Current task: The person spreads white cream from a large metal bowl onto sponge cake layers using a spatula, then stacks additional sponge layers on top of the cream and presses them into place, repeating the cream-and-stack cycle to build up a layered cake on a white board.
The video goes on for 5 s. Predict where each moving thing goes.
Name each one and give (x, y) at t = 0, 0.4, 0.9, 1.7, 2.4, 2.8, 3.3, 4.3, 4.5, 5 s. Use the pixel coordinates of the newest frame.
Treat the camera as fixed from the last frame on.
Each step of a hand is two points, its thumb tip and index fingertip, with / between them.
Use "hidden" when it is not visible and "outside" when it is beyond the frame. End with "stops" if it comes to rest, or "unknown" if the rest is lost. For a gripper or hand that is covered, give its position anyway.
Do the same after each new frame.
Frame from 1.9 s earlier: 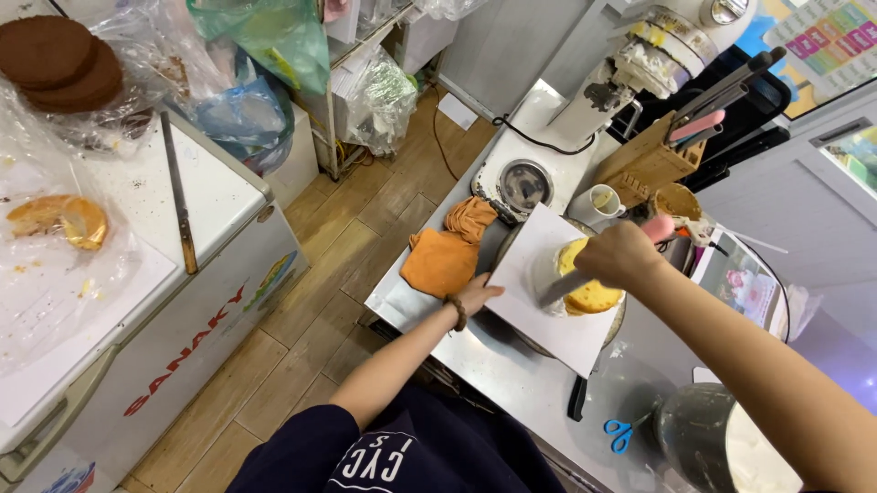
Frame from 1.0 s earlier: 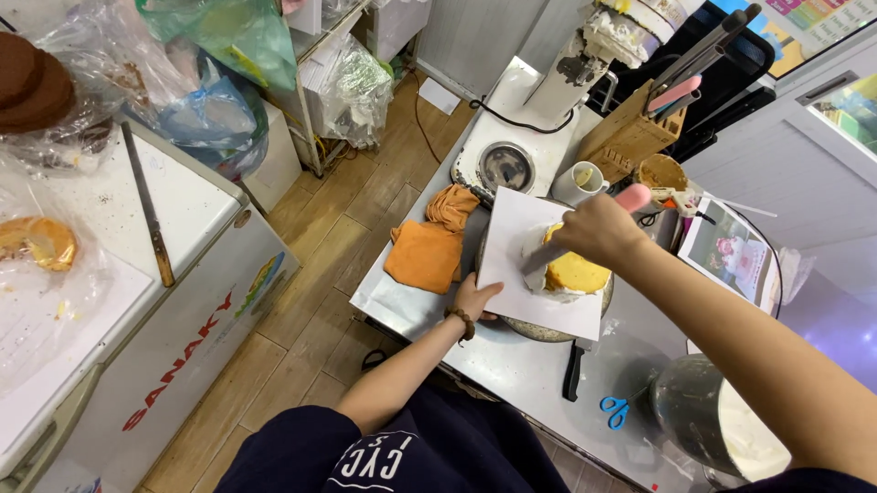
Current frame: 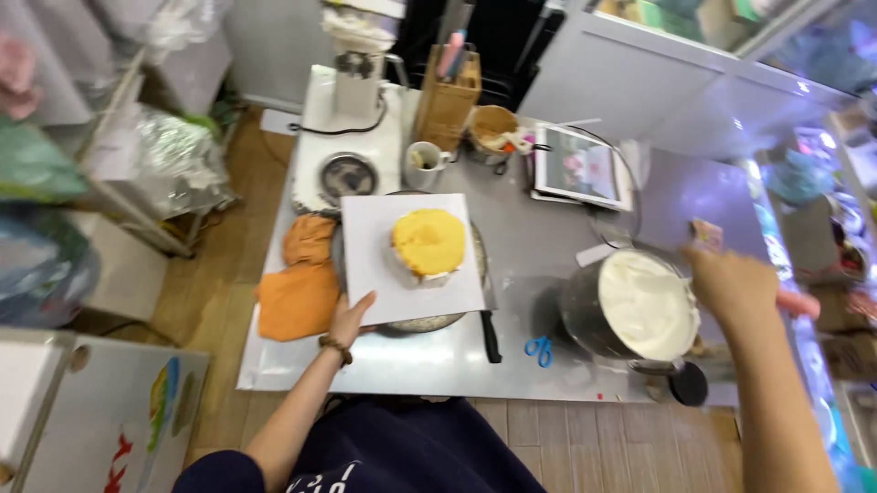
pink-handled metal spatula: (747, 288) (679, 364) (640, 336) (450, 233) (438, 238) (423, 231) (428, 242) (412, 225) (416, 230) (426, 250)
left hand: (372, 294)/(368, 291) (379, 293)/(370, 285) (381, 298)/(372, 296) (368, 272)/(358, 272) (367, 276)/(351, 271) (399, 300)/(371, 290) (377, 297)/(365, 290) (374, 283)/(350, 287) (412, 311)/(392, 303) (369, 283)/(359, 276)
right hand: (706, 269)/(683, 252) (677, 357)/(673, 344) (645, 357)/(643, 331) (450, 233)/(437, 241) (442, 244)/(443, 247) (422, 241)/(424, 241) (431, 238)/(410, 253) (413, 237)/(413, 235) (418, 240)/(423, 239) (424, 256)/(429, 256)

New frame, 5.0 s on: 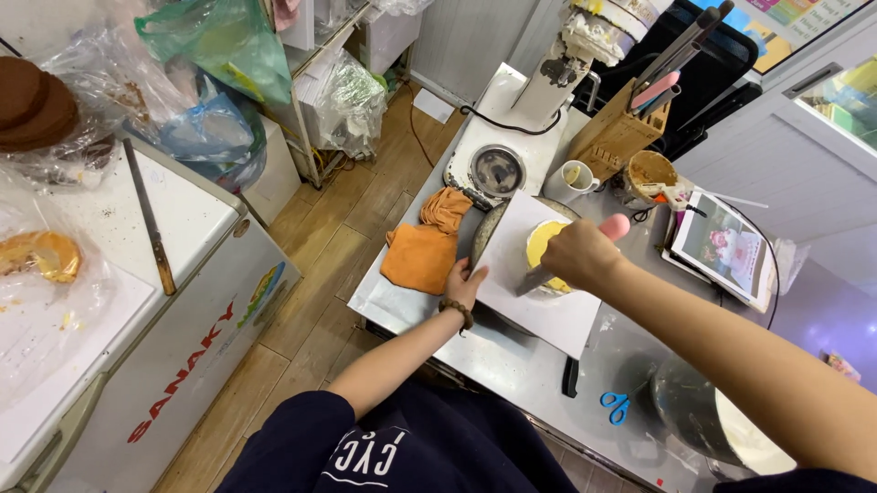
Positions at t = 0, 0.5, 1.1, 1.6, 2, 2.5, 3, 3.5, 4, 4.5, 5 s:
pink-handled metal spatula: (573, 256) (569, 233) (591, 263) (868, 489) (767, 445) (768, 326) (580, 224) (578, 212) (567, 233) (562, 201) (560, 235)
left hand: (486, 267)/(476, 258) (487, 259)/(467, 253) (478, 266)/(469, 253) (480, 263)/(477, 254) (484, 269)/(477, 260) (477, 260)/(461, 249) (471, 249)/(473, 244) (489, 307)/(482, 277) (503, 324)/(495, 300) (509, 332)/(500, 308) (485, 297)/(476, 266)
right hand: (568, 260)/(574, 262) (564, 246)/(566, 247) (590, 272)/(591, 272) (859, 477)/(863, 480) (766, 431)/(753, 434) (794, 370)/(790, 333) (574, 230)/(573, 233) (575, 227)/(567, 226) (566, 241)/(565, 240) (548, 214)/(547, 212) (558, 239)/(558, 241)

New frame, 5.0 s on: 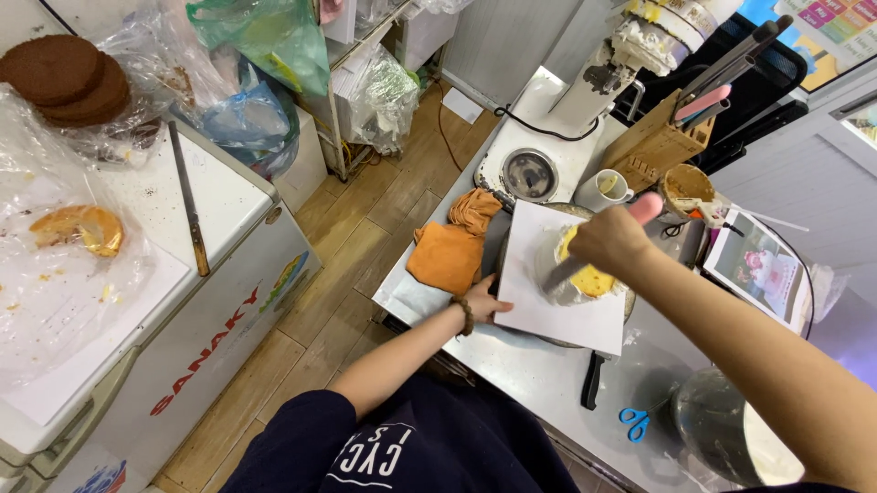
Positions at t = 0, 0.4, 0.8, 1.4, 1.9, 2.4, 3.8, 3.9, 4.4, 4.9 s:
pink-handled metal spatula: (600, 246) (602, 241) (626, 246) (607, 221) (610, 257) (616, 262) (608, 262) (606, 266) (604, 254) (613, 256)
left hand: (512, 302)/(503, 270) (502, 264)/(489, 243) (525, 298)/(512, 292) (528, 311)/(522, 303) (516, 272)/(504, 268) (503, 251)/(500, 256) (520, 304)/(505, 279) (511, 287)/(491, 261) (523, 308)/(522, 291) (535, 315)/(522, 295)
right hand: (598, 250)/(597, 252) (606, 252)/(607, 249) (619, 252)/(614, 254) (599, 234)/(598, 236) (607, 262)/(608, 261) (612, 266)/(616, 268) (602, 270)/(602, 273) (601, 275)/(602, 277) (597, 259)/(600, 261) (606, 261)/(605, 265)

